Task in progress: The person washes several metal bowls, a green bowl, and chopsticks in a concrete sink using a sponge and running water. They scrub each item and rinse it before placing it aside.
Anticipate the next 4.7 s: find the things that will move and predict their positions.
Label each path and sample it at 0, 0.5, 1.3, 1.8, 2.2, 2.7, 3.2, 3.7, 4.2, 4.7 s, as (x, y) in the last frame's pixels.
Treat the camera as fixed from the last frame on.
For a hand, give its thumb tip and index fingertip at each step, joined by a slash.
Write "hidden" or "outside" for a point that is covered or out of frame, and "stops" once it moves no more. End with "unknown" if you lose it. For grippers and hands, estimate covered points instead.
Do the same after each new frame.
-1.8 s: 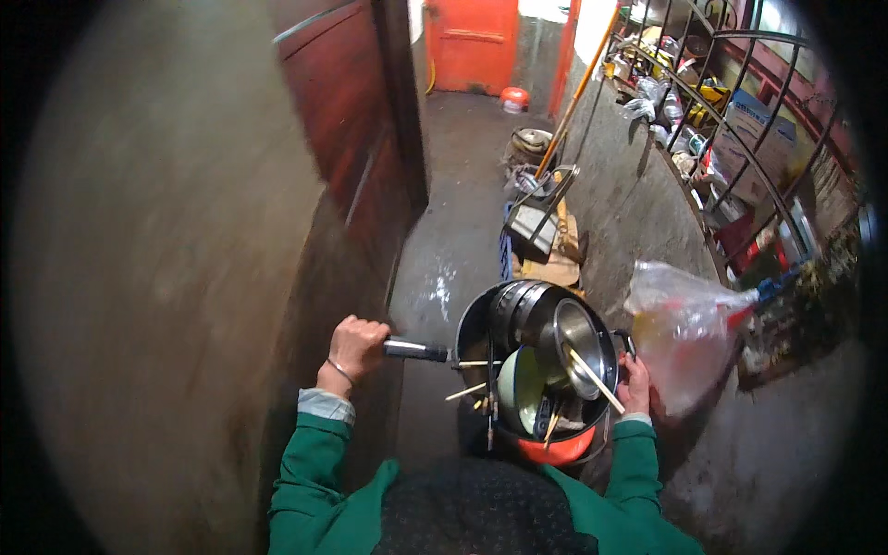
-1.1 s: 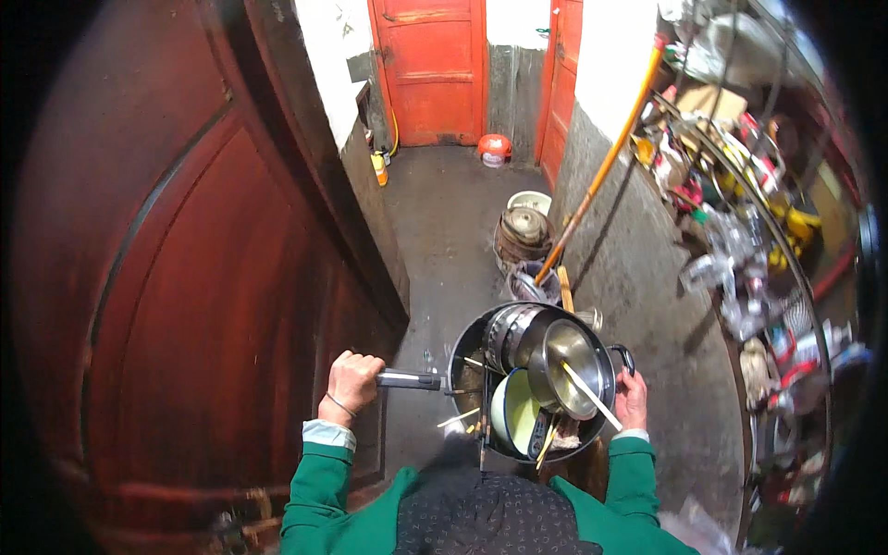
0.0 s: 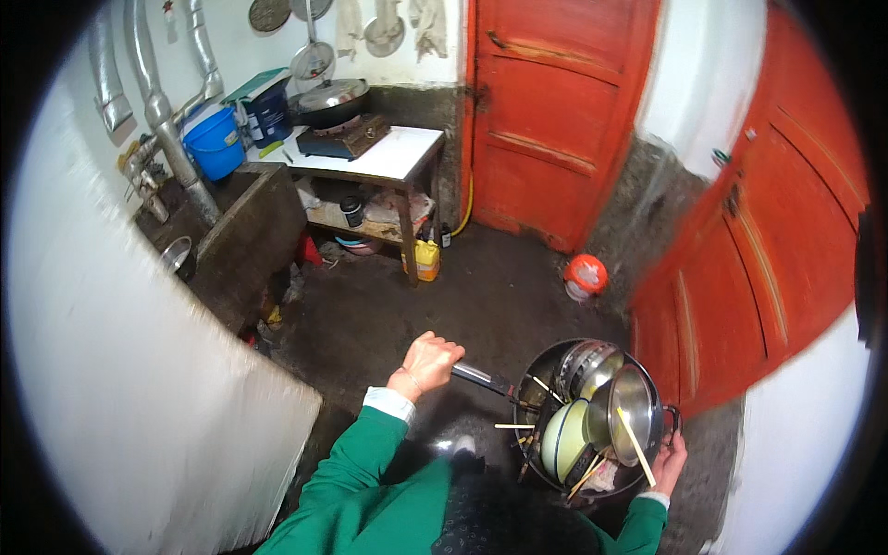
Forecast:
black long-handled wok with dishes: (588, 419) (561, 262) (320, 177) (229, 190) (203, 206) (206, 215) (210, 217) (209, 231) (215, 246) (217, 245)
stainless steel bowl: (623, 415) (586, 244) (329, 150) (226, 172) (197, 192) (198, 202) (205, 203) (211, 212) (217, 227) (216, 227)
beige and pink dishcloth: (599, 476) (493, 344) (358, 174) (257, 173) (225, 187) (226, 198) (231, 201) (234, 225) (239, 239) (240, 237)
left hand: (446, 362)/(454, 361) (424, 267)/(429, 264) (243, 244)/(244, 241) (198, 271)/(197, 266) (195, 265)/(191, 261) (194, 265)/(192, 262) (186, 262)/(185, 260) (167, 282)/(165, 276) (179, 290)/(169, 286) (184, 291)/(179, 290)
right hand: (679, 432)/(675, 428) (652, 266)/(650, 269) (388, 137)/(391, 139) (256, 153)/(258, 154) (217, 184)/(219, 186) (220, 199)/(222, 201) (234, 202)/(234, 206) (249, 210)/(251, 211) (256, 224)/(260, 227) (254, 227)/(258, 228)

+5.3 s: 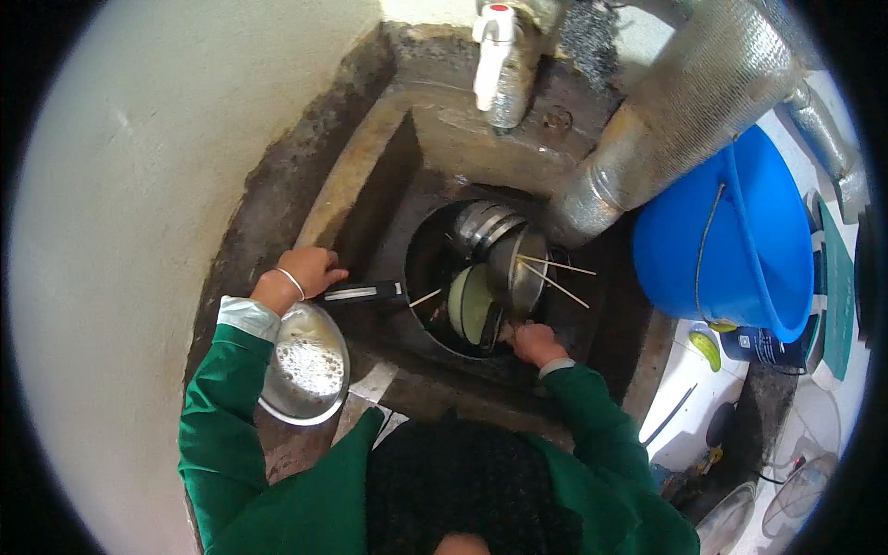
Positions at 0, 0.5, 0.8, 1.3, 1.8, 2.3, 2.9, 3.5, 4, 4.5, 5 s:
stainless steel bowl: (301, 364) (304, 353) (317, 364) (401, 293) (437, 249) (473, 221) (471, 199) (490, 258) (478, 269) stops
beige and pink dishcloth: (509, 333) (514, 337) (499, 304) (400, 362) (598, 289) (623, 293) (617, 292) (501, 276) (490, 288) (491, 294) (465, 309)
left hand: (346, 278)/(333, 271) (293, 398)/(287, 381) (315, 415)/(305, 389) (379, 346)/(382, 320) (400, 290)/(391, 258) (429, 262)/(417, 225) (425, 245)/(407, 204) (453, 298)/(446, 267) (444, 307)/(449, 281) stops
right hand: (518, 341)/(522, 339) (517, 335)/(519, 332) (516, 296)/(514, 302) (422, 355)/(424, 337) (618, 271)/(615, 264) (647, 286)/(646, 276) (641, 284)/(640, 273) (507, 287)/(496, 270) (487, 317)/(480, 311) (483, 305)/(482, 293) (459, 320)/(453, 313)

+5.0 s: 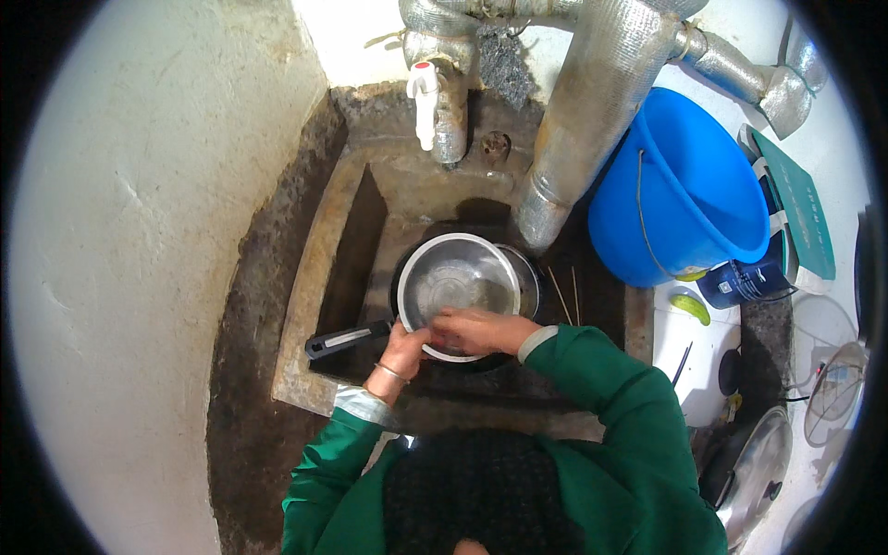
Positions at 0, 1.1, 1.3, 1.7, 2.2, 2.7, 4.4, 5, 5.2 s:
stainless steel bowl: (458, 296) (435, 264) (446, 277) (441, 262) (454, 257) (482, 280) (462, 284) (433, 276) (447, 276)
beige and pink dishcloth: (451, 329) (458, 276) (483, 261) (456, 281) (470, 290) (537, 260) (511, 250) (431, 269) (509, 266)
left hand: (430, 338)/(431, 315) (435, 317)/(417, 296) (412, 309)/(412, 292) (443, 308)/(439, 292) (447, 307)/(433, 286) (466, 324)/(462, 324) (403, 280)/(426, 291) (386, 281)/(408, 274) (375, 278)/(402, 265)
right hand: (448, 340)/(442, 335) (460, 289)/(456, 284) (483, 265)/(481, 259) (452, 295)/(451, 282) (476, 296)/(470, 281) (543, 257)/(535, 233) (513, 237)/(499, 235) (447, 293)/(432, 265) (506, 247)/(491, 234)

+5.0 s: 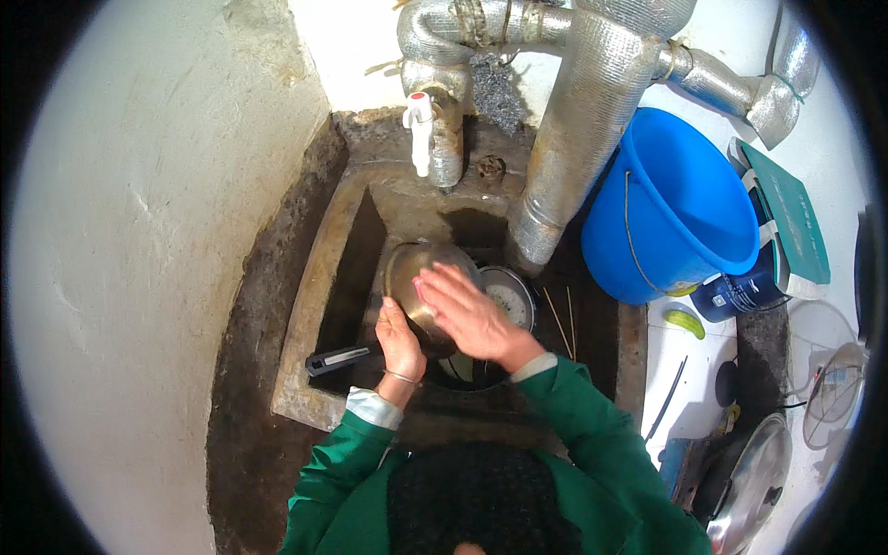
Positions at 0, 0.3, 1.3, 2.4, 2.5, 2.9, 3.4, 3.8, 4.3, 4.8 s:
stainless steel bowl: (430, 296) (443, 296) (449, 321) (451, 272) (446, 286) (463, 301) (458, 310) (419, 286) (564, 334) (651, 369)
beige and pink dishcloth: (427, 289) (503, 287) (506, 287) (465, 322) (462, 322) (453, 321) (471, 286) (485, 311) (593, 391) (655, 429)
left hand: (385, 301)/(406, 294) (374, 298)/(400, 286) (416, 317)/(425, 326) (438, 316)/(438, 301) (431, 329)/(430, 310) (433, 343)/(430, 320) (430, 351)/(429, 326) (391, 329)/(368, 289) (482, 340)/(475, 324) (476, 328)/(475, 322)
right hand: (443, 312)/(429, 285) (500, 268)/(486, 255) (509, 281)/(497, 269) (468, 334)/(466, 329) (463, 355)/(460, 348) (463, 337)/(455, 327) (467, 306)/(461, 298) (478, 333)/(473, 323) (593, 366)/(589, 365) (669, 408)/(657, 419)

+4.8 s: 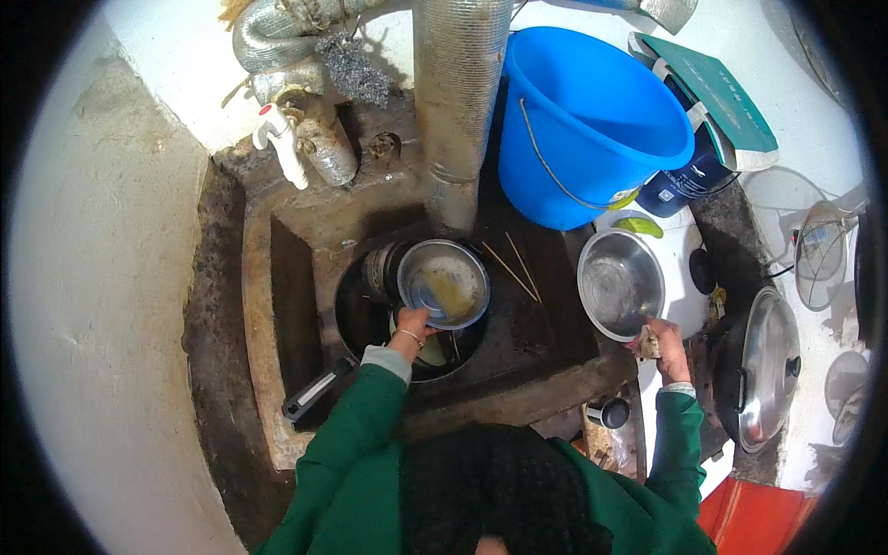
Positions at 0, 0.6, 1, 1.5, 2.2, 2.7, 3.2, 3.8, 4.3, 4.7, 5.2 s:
stainless steel bowl: (443, 284) (398, 298) (365, 326) (359, 323) (356, 326) (365, 325) (394, 330) (390, 334) (375, 335) (362, 333) (360, 356)
beige and pink dishcloth: (647, 341) (470, 309) (410, 327) (388, 345) (402, 326) (397, 353) (388, 304) (388, 306) (410, 307) (372, 359) (400, 366)
left hand: (430, 308)/(428, 302) (410, 328)/(396, 300) (375, 354)/(362, 328) (369, 357)/(367, 342) (373, 358)/(368, 338) (387, 354)/(375, 333) (408, 363)/(400, 336) (408, 366)/(399, 338) (399, 365)/(392, 342) (383, 368)/(378, 347) (356, 375)/(339, 354)
right hand: (653, 317)/(645, 331) (477, 329)/(470, 298) (423, 344)/(401, 340) (405, 360)/(396, 358) (422, 347)/(404, 342) (422, 362)/(401, 356) (404, 319)/(381, 311) (400, 324)/(378, 318) (419, 317)/(412, 310) (384, 375)/(373, 362) (424, 379)/(407, 375)

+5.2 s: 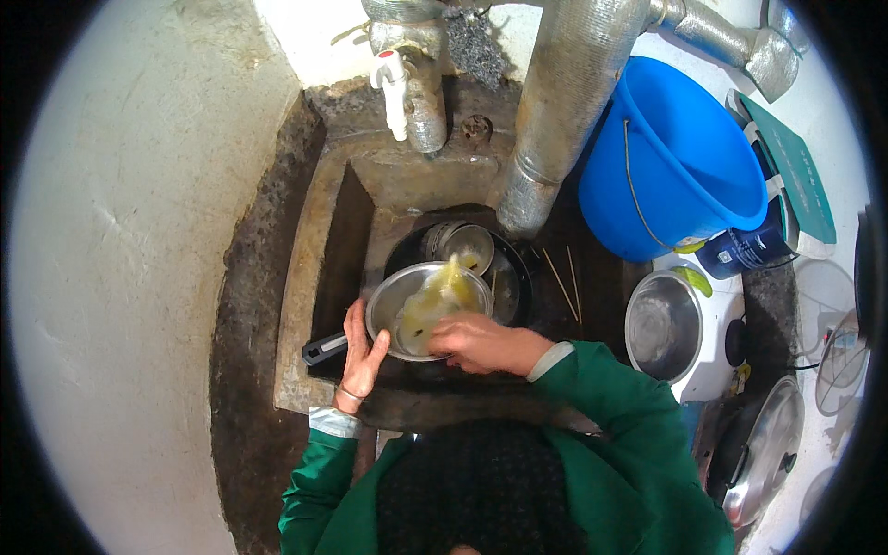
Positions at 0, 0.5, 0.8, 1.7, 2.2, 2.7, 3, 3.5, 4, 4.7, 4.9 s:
stainless steel bowl: (429, 311) (449, 302) (437, 275) (436, 280) (415, 265) (439, 290) (406, 274) (417, 289) (433, 296) (429, 260) (444, 304)
beige and pink dishcloth: (436, 341) (479, 226) (428, 270) (481, 230) (423, 301) (479, 240) (463, 294) (481, 266) (417, 268) (422, 293) (478, 254)
left hand: (390, 337)/(379, 312) (409, 312)/(410, 319) (405, 287)/(413, 295) (372, 291)/(383, 290) (382, 272)/(396, 263) (380, 293)/(399, 292) (350, 285)/(367, 272) (358, 283)/(377, 270) (396, 288)/(410, 283) (400, 290)/(413, 293) (421, 327)/(419, 329)
right hand: (454, 361)/(440, 352) (487, 248)/(487, 227) (442, 305)/(444, 293) (493, 223)/(480, 227) (437, 311)/(427, 307) (489, 229)/(471, 231) (466, 289)/(466, 277) (481, 248)/(474, 239) (431, 268)/(423, 264) (425, 310)/(416, 301) (462, 253)/(464, 248)

